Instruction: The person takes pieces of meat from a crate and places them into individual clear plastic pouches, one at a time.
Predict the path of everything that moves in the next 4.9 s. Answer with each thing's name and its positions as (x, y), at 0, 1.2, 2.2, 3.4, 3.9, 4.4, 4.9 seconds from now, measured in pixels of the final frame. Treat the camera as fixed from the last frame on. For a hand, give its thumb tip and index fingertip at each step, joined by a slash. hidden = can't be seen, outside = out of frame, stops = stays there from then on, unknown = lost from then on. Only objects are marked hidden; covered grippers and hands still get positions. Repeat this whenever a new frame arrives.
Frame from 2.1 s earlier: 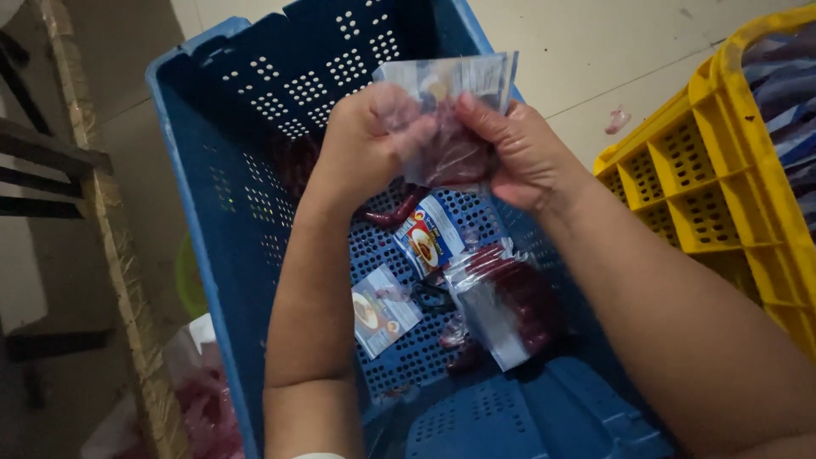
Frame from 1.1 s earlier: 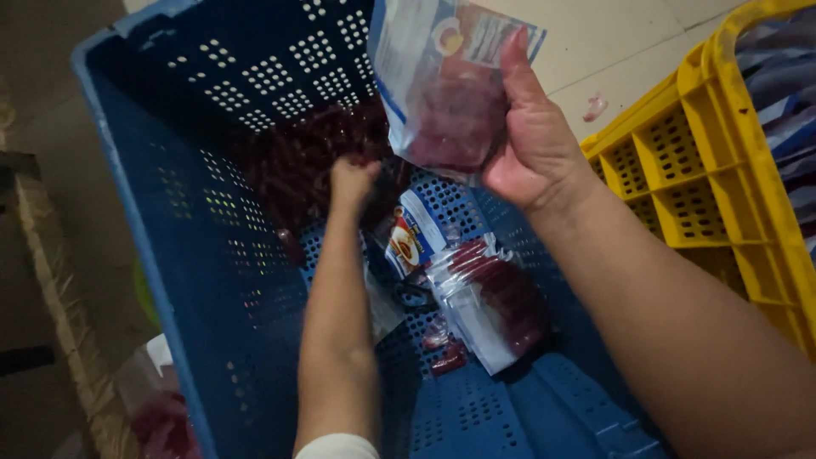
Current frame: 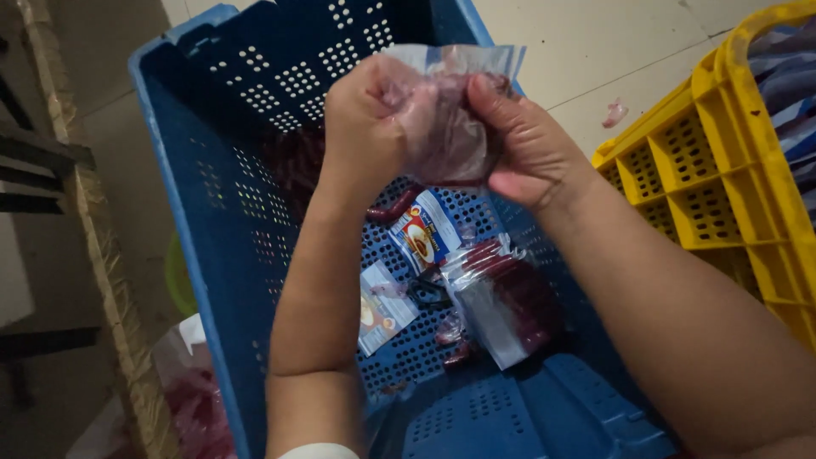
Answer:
clear printed plastic pouch: (449, 112) (453, 89) (453, 153) (435, 171) (414, 220) (411, 224) (383, 238)
red sausage piece: hidden (327, 89) (384, 107) hidden hidden hidden hidden
left hand: (429, 86)/(415, 107) (328, 105)/(320, 91) (354, 127)/(338, 132) (113, 435)/(125, 436) (310, 319)/(299, 284) (374, 251)/(370, 247) (357, 234)/(330, 247)
right hand: (470, 85)/(445, 82) (540, 28)/(459, 41) (420, 100)/(408, 102) (468, 75)/(421, 68) (441, 119)/(394, 118) (425, 124)/(387, 132) (418, 133)/(392, 130)

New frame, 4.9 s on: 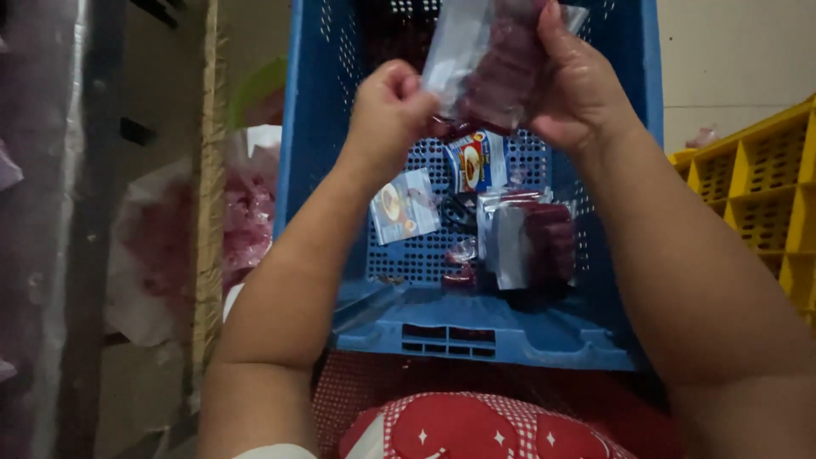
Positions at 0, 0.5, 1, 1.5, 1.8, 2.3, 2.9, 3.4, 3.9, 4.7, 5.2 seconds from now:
clear printed plastic pouch: (491, 61) (469, 86) (523, 156) (521, 164) stops
clear printed plastic pouch: (477, 162) (477, 162) (468, 162) (462, 162) (467, 31) (491, 10) (526, 22) (491, 31) (511, 41) (513, 74) (522, 80)
red sausage piece: (377, 124) (377, 124) (377, 124) (377, 124) hidden hidden hidden hidden (379, 126) outside hidden
left hand: (437, 102)/(412, 100) (454, 91)/(445, 81) (515, 151)/(498, 152) (457, 155)/(450, 150) (447, 39)/(438, 8) outside (452, 22)/(447, 23) (462, 32)/(457, 35) (387, 139)/(381, 134) (506, 32)/(501, 6) (510, 82)/(515, 75)
right hand: (545, 12)/(514, 14) (524, 23)/(518, 24) (530, 33)/(531, 24) (533, 42)/(542, 14) (543, 31)/(544, 33) outside outside (518, 4)/outside (535, 8)/outside (527, 29)/(525, 15) (514, 25)/(505, 30)

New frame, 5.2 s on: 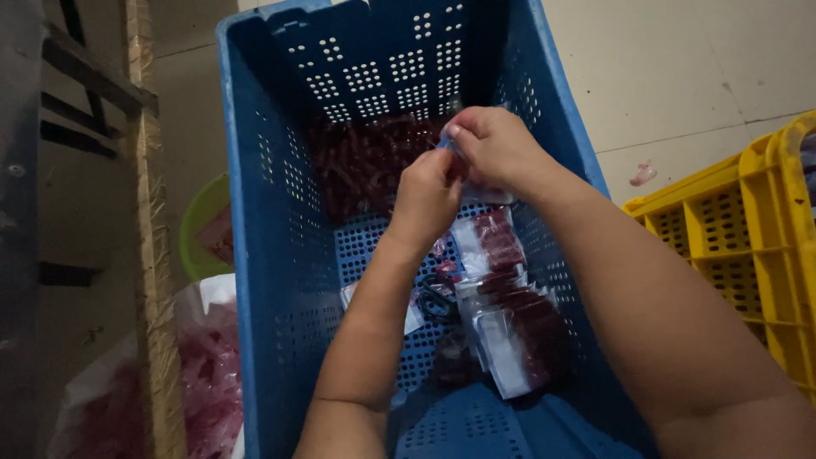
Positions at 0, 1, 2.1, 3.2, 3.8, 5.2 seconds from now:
clear printed plastic pouch: (469, 172) (415, 114) (430, 92) (466, 97) (462, 102) (446, 100)
red sausage piece: hidden hidden (468, 123) (475, 118) (476, 118) (465, 146)
left hand: (458, 174)/(461, 168) (425, 156)/(418, 140) (330, 168)/(318, 160) (376, 203)/(377, 207) (365, 221)/(347, 216) (369, 128)/(352, 125)
right hand: (450, 130)/(442, 133) (436, 139)/(434, 132) (482, 81)/(450, 83) (491, 85)/(468, 68) (496, 63)/(464, 59) (464, 78)/(451, 86)

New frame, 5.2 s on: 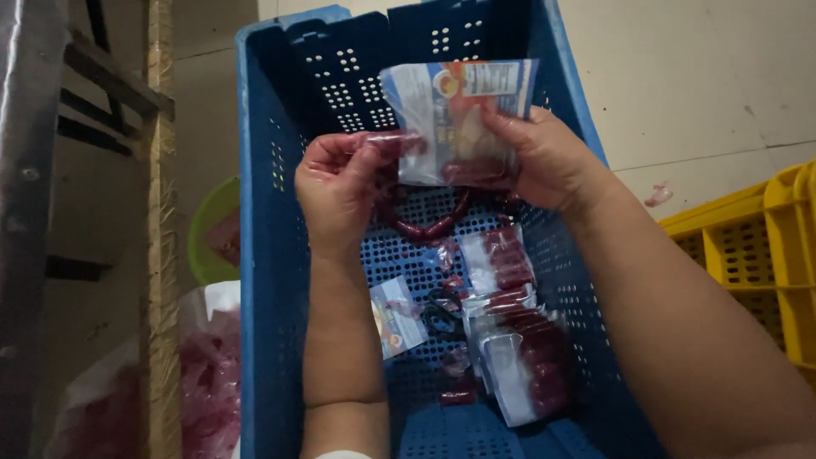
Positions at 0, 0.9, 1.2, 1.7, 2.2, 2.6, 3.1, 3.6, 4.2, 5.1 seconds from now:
clear printed plastic pouch: (459, 122) (456, 125) (453, 128) (459, 124) (462, 106) (444, 131) (465, 127) (459, 134) (462, 123) (468, 115)
red sausage piece: (477, 171) (480, 175) (484, 165) (477, 162) (471, 167) (459, 185) (479, 176) (478, 184) (486, 158) (480, 145)
red sausage piece: (389, 144) (448, 135) (473, 138) (481, 135) (474, 142) hidden hidden hidden hidden hidden
red sausage piece: hidden hidden hidden hidden (349, 134) (399, 142) (456, 133) (459, 130) (453, 103) (492, 101)
scrap of clear pink sausage casing: hidden hidden hidden hidden hidden hidden (414, 199) (402, 176) (385, 200) hidden
left hand: (380, 148)/(363, 143) (448, 133)/(454, 120) (393, 146)/(360, 128) (366, 215)/(351, 214) (340, 145)/(337, 135) (431, 154)/(411, 145) (456, 124)/(434, 129) (423, 112)/(393, 108) (392, 163)/(393, 162) (410, 216)/(394, 212)
right hand: (479, 103)/(465, 109) (470, 119)/(458, 111) (489, 104)/(467, 110) (509, 80)/(467, 77) (512, 72)/(458, 81) (459, 130)/(442, 114) (484, 102)/(467, 111) (466, 123)/(453, 117) (479, 100)/(467, 90) (506, 71)/(495, 75)

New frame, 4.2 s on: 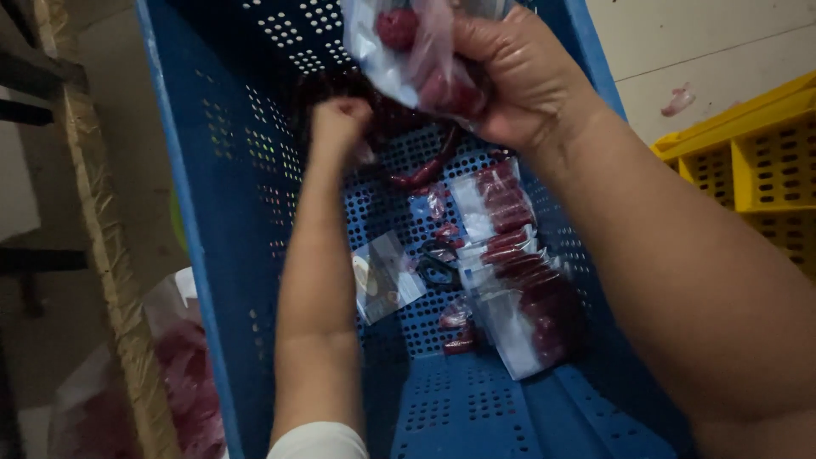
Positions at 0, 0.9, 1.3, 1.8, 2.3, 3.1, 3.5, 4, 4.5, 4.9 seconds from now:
clear printed plastic pouch: (414, 54) (424, 41) (430, 16) (404, 37) (402, 53) (434, 37) (424, 34) (419, 18) (426, 20) (436, 28)
string of linked red sausages: (423, 175) (423, 175) (423, 175) (423, 175) (423, 175) (423, 175) (423, 175) (415, 188) (416, 183) (418, 216)
red sausage piece: (451, 97) (444, 79) (442, 94) (435, 107) (431, 124) (466, 89) (445, 100) (434, 99) (435, 95) (443, 90)
red sausage piece: (398, 28) (452, 17) (448, 18) (431, 32) hidden hidden hidden hidden hidden hidden
red sausage piece: hidden hidden hidden (293, 45) (313, 58) outside outside outside outside hidden
scrap of clear pink sausage casing: (363, 153) hidden hidden hidden hidden (319, 106) (333, 152) (345, 189) (354, 205) (361, 187)
left hand: (364, 109)/(365, 108) (395, 166)/(378, 164) (391, 142)/(386, 140) (317, 41)/(301, 25) (348, 41)/(323, 41) (303, 59)/(299, 48) (347, 144)/(336, 151) (340, 149)/(329, 148) (384, 159)/(385, 143) (358, 161)/(349, 159)
right hand: (428, 18)/(416, 6) outside outside outside (427, 18)/(398, 23) outside outside outside outside outside

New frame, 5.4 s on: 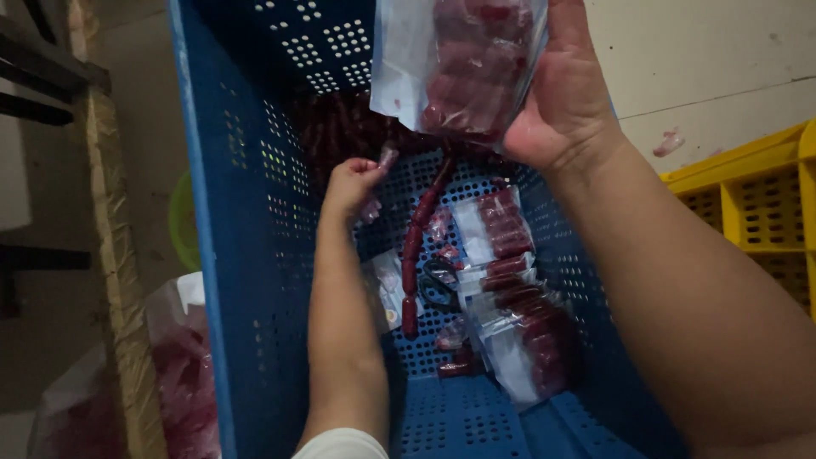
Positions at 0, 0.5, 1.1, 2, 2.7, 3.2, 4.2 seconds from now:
clear printed plastic pouch: (456, 64) (466, 44) (435, 124) (441, 252) (507, 213) (513, 182) (446, 218)
red sausage piece: (462, 122) (470, 118) (450, 194) hidden hidden hidden hidden
red sausage piece: (380, 166) (350, 97) (317, 100) (412, 228) hidden hidden hidden
scrap of clear pink sausage casing: (370, 208) (341, 162) (310, 198) hidden (194, 286) hidden hidden
left hand: (388, 173)/(380, 171) (339, 107)/(343, 86) (315, 107)/(300, 36) (428, 233)/(400, 238) (168, 293)/(172, 275) (117, 381)/(133, 375) (316, 341)/(230, 261)
right hand: outside/(475, 6) outside (548, 38)/(434, 66) (461, 214)/(433, 211) (538, 183)/(474, 141) (589, 115)/(540, 99) (517, 177)/(460, 155)

